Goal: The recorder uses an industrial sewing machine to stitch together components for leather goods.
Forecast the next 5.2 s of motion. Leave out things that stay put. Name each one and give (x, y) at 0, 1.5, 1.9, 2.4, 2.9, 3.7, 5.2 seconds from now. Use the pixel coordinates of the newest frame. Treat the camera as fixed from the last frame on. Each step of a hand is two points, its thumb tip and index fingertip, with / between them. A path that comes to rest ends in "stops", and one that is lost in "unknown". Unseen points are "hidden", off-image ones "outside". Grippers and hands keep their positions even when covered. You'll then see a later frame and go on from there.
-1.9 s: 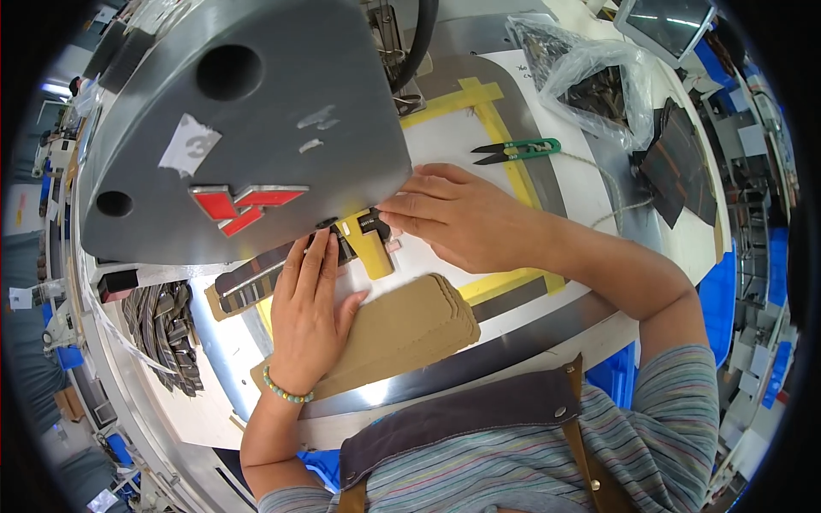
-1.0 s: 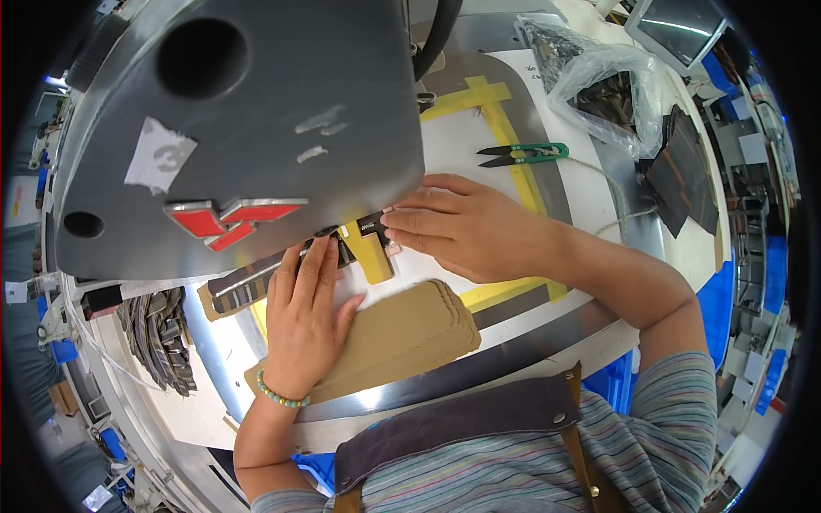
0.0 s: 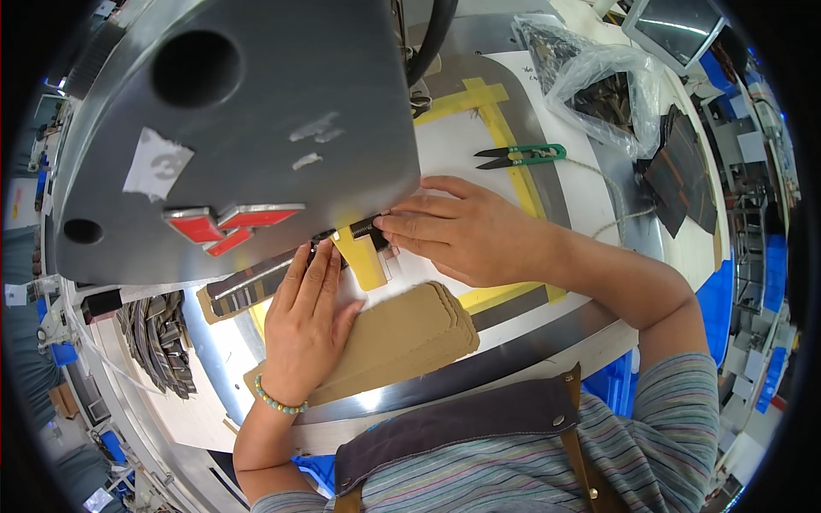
small dark leather tab: hidden hidden (443, 281) (372, 288) (375, 232) (368, 224) (370, 223)
left hand: (349, 305)/(332, 252) (337, 304)/(324, 254) (415, 295)/(416, 256) (362, 257)/(365, 261) (340, 276)/(340, 261) (370, 287)/(358, 237) (368, 284)/(356, 231)

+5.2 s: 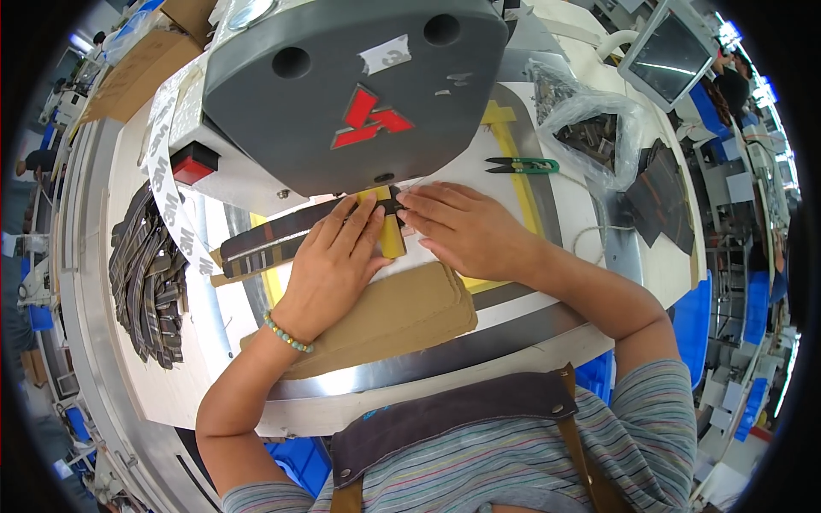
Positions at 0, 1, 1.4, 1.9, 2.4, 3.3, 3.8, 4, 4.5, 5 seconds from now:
dark plaid zipper panel with tan backing: (280, 240) (278, 224) (277, 220) (294, 235) (306, 233) (296, 232) stops
small dark leather tab: (394, 204) (404, 189) (403, 192) (400, 196) (400, 196) (400, 196) hidden hidden hidden hidden
long dark plaid strip: hidden hidden hidden hidden (648, 193) (468, 216) (479, 196) (481, 198) (488, 179) (519, 167)
left hand: (379, 264)/(378, 211) (380, 235)/(383, 185) (376, 229)/(382, 183) (364, 250)/(376, 203) (404, 268)/(421, 232) (392, 254)/(386, 243) (405, 255)/(406, 206) (402, 255)/(402, 208) (406, 251)/(404, 209) (390, 248)/(397, 207)
right hand: (426, 245)/(408, 214) (423, 203)/(421, 157) (417, 201)/(418, 155) (550, 220)/(558, 210) (650, 180)/(652, 184) (438, 214)/(441, 199) (422, 180)/(437, 175) (420, 177)/(435, 173) (509, 125)/(503, 106) (448, 215)/(414, 219)

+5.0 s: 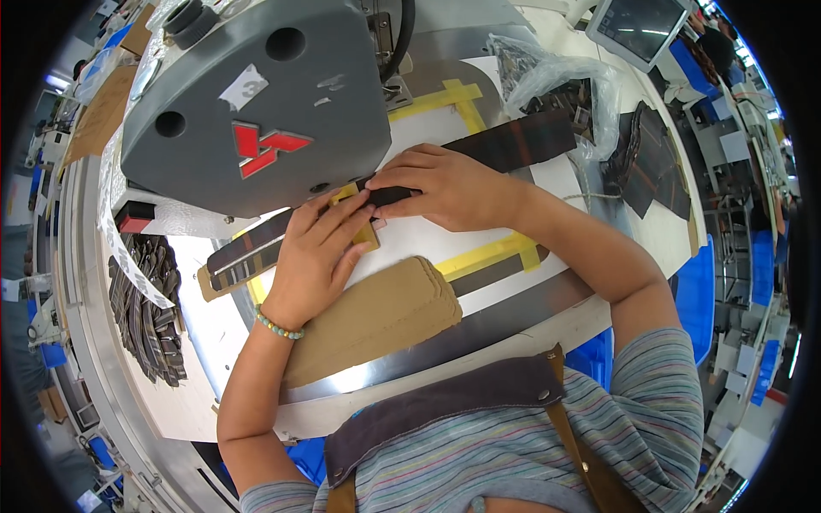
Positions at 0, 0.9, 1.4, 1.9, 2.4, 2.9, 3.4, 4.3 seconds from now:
dark plaid zipper panel with tan backing: (260, 249) (254, 246) (251, 247) (241, 235) (237, 236) (252, 251) (259, 245) (259, 245)
long dark plaid strip: (485, 150) (489, 144) (488, 138) (475, 121) (473, 123) (491, 151) (478, 155) (478, 154)
left hand: (362, 249)/(363, 207) (339, 244)/(343, 206) (324, 237)/(338, 198) (312, 212)/(315, 190) (313, 182)/(302, 176) (340, 203)/(337, 205) (350, 196)/(335, 212) (351, 190)/(339, 206)
right hand: (418, 208)/(382, 217) (418, 205)/(383, 212) (411, 195)/(377, 202) (399, 178)/(374, 176) (394, 192)/(375, 184) (412, 189)/(390, 164) (407, 216)/(375, 213) (407, 219)/(373, 208)

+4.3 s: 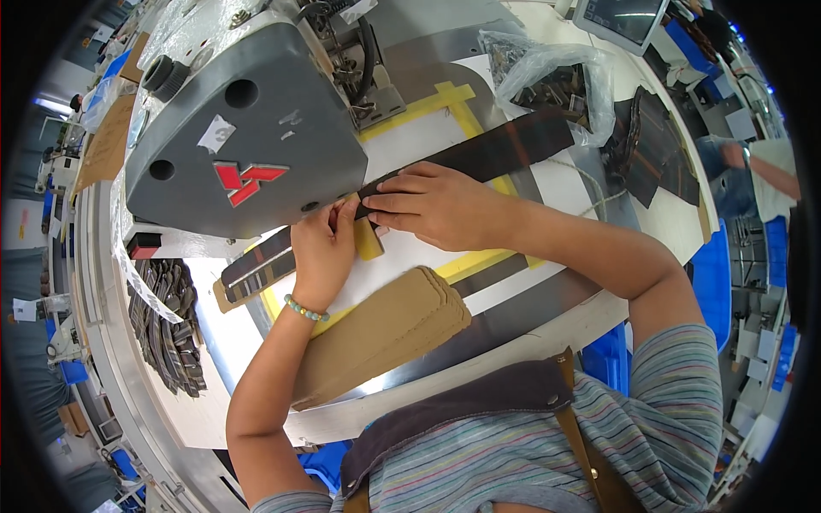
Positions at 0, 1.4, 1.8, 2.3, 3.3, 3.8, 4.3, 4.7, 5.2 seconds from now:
dark plaid zipper panel with tan backing: (267, 260) (258, 266) (263, 263) (262, 261) (246, 253) (251, 261) stops
long dark plaid strip: (475, 156) (470, 157) (472, 157) (472, 156) (470, 124) (470, 140) (470, 143) (467, 142) (466, 137)
left hand: (353, 202)/(343, 218) (343, 251)/(322, 209) (352, 262)/(344, 210) (354, 258)/(345, 208) (332, 220)/(324, 204) (337, 235)/(335, 200) stops
right hand: (409, 226)/(374, 217) (414, 221)/(380, 212) (413, 223)/(382, 213) (409, 221)/(381, 210) (396, 184)/(373, 174) (400, 215)/(370, 208) (399, 206)/(373, 189) (398, 206)/(374, 186) (399, 204)/(376, 181)

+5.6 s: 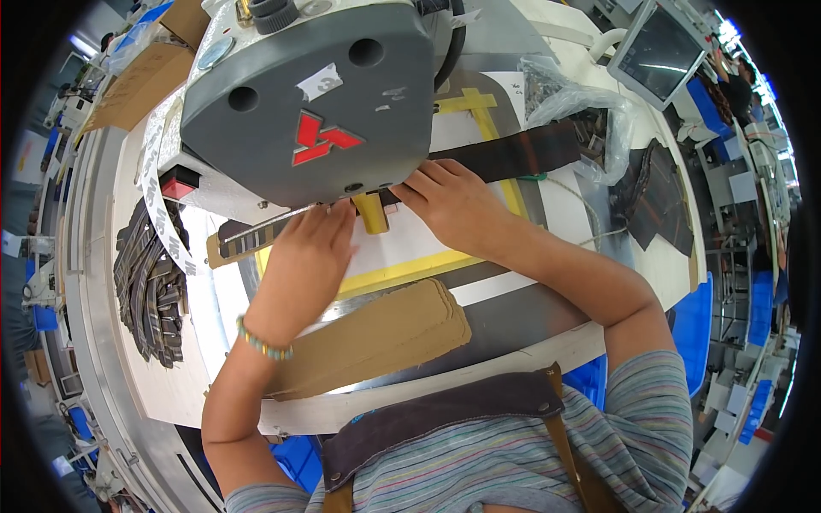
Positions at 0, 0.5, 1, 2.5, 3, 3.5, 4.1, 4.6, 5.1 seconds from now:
dark plaid zipper panel with tan backing: (260, 235) (281, 223) (281, 223) (281, 223) (281, 223) (267, 229) stops
stack of tan backing pieces: (373, 337) (373, 337) (373, 337) (359, 345) (351, 335) (367, 356) stops
left hand: (352, 251)/(357, 215) outside outside (443, 371)/(433, 311) (408, 338)/(388, 279) (341, 243)/(333, 202) (348, 239)/(338, 203) (345, 237)/(338, 203) (317, 241)/(333, 202)

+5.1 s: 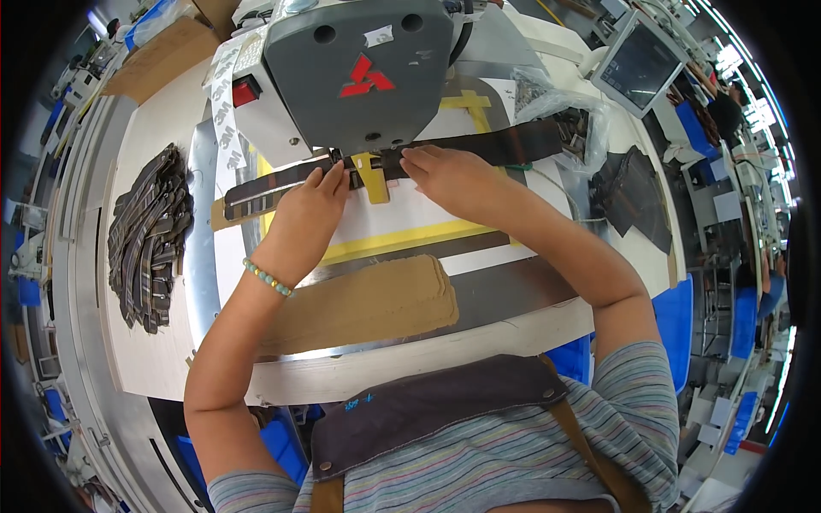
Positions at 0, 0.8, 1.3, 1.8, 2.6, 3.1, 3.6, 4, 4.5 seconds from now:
dark plaid zipper panel with tan backing: (276, 189) (271, 222) (300, 229) (306, 251) (280, 249) (327, 313) (308, 264) (275, 250) (307, 236)
long dark plaid strip: (480, 149) (471, 162) (480, 248) (479, 281) (457, 287) (231, 359) (147, 263) (124, 204) (212, 259)
green thread snips: (520, 167) (520, 167) (520, 167) (488, 161) (439, 181) (486, 166) stops
left hand: (320, 209)/(339, 175) (329, 225)/(337, 196) (355, 269)/(355, 234) (371, 266)/(398, 239) (354, 252)/(379, 221) (171, 329)/(129, 237) (103, 249)/(107, 234) (177, 209)/(181, 202) (310, 230)/(316, 213)
right hand: (419, 188)/(409, 164) (401, 203)/(397, 190) (405, 272)/(405, 260) (496, 181)/(483, 161) (426, 198)/(423, 177) (339, 247)/(321, 304) (418, 275)/(433, 278) (354, 266)/(379, 270) (392, 220)/(400, 217)

